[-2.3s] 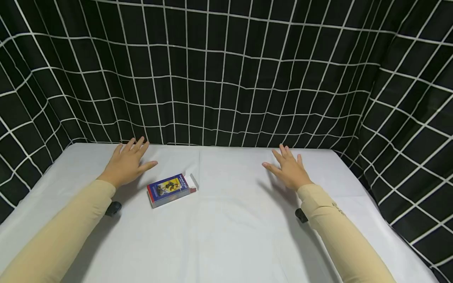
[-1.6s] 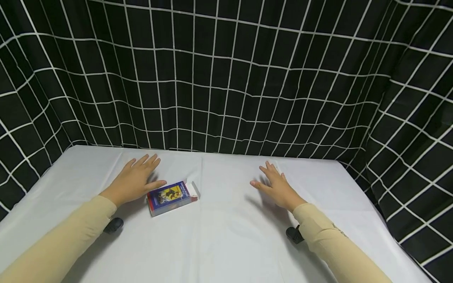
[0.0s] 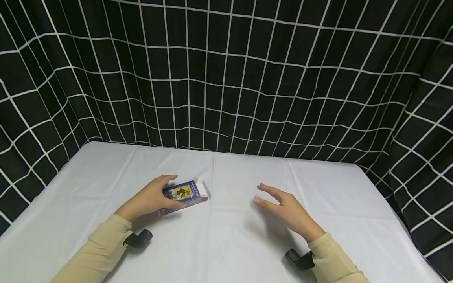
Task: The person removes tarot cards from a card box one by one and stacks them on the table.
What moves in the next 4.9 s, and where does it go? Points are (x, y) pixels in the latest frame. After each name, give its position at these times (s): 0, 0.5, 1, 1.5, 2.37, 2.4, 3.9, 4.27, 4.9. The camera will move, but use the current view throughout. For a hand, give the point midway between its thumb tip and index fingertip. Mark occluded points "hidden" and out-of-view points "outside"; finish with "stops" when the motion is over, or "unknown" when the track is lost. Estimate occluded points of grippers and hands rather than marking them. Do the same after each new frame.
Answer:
blue tarot card box: (181, 195) (183, 194) (183, 194) (185, 195) (204, 202) (204, 202) (214, 210) (214, 209) (211, 206)
left hand: (195, 185) (197, 187) (196, 190) (197, 193) (216, 198) (216, 198) (225, 204) stops
right hand: (263, 187) (260, 189) (258, 189) (256, 192) (250, 195) (250, 195) (245, 203) (246, 202) (252, 197)

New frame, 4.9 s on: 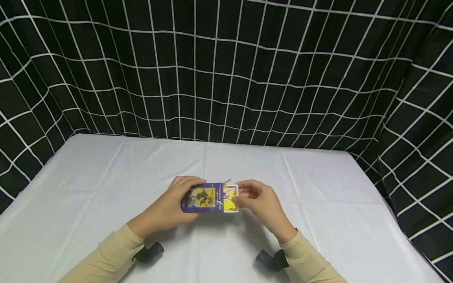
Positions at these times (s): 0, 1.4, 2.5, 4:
yellow tarot card with red-robed figure: (231, 199) (237, 197) (239, 197) (243, 198)
right hand: (244, 188) (258, 182) (263, 182) (269, 191)

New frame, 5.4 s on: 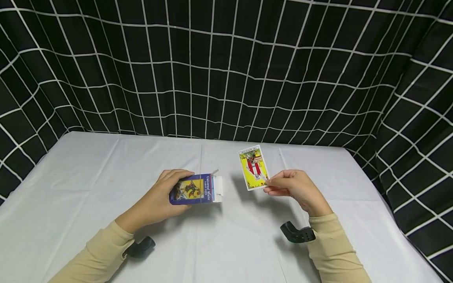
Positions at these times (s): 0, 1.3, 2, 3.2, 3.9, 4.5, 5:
yellow tarot card with red-robed figure: (254, 167) (252, 178) (252, 182) (255, 178) stops
right hand: (273, 179) (267, 188) (267, 193) (269, 195) (269, 195) (262, 190) (252, 186)

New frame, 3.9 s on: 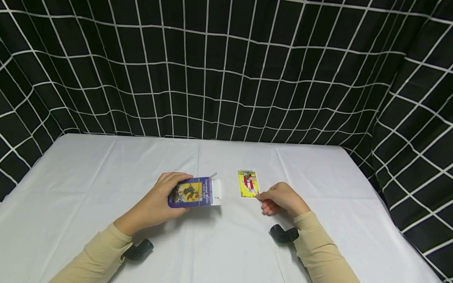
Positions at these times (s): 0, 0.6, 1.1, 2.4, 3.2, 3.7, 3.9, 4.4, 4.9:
right hand: (266, 194) (259, 190) (249, 185) (234, 184) (229, 187) (228, 188) (229, 189) (231, 187) (235, 184)

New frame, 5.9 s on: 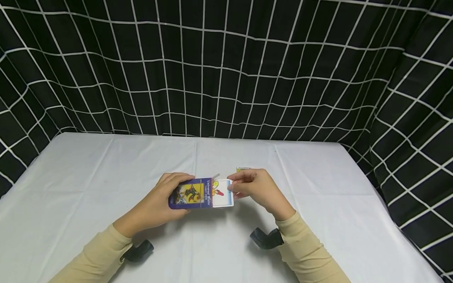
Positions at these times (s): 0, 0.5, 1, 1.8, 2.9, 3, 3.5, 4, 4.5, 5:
white tarot card with juggler figure: (223, 193) (224, 193) (225, 194) (229, 193) (237, 191) (238, 191) (242, 181) (243, 173) (246, 169) (250, 167)
right hand: (239, 181) (242, 180) (242, 180) (250, 177) (261, 176) (262, 175) (270, 171) (272, 168) (272, 170) (272, 175)

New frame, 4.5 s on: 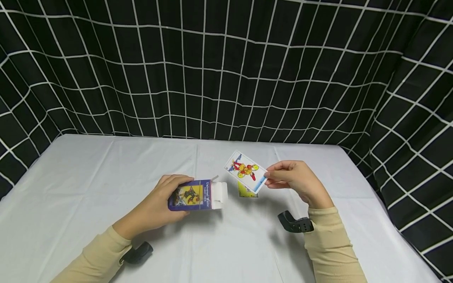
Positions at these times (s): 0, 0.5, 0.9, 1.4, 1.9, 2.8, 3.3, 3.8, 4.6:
white tarot card with juggler figure: (246, 171) (250, 169) (250, 171) (249, 176) (248, 179) (247, 182) stops
right hand: (272, 172) (272, 177) (269, 181) (266, 185) (264, 187) (265, 193) stops

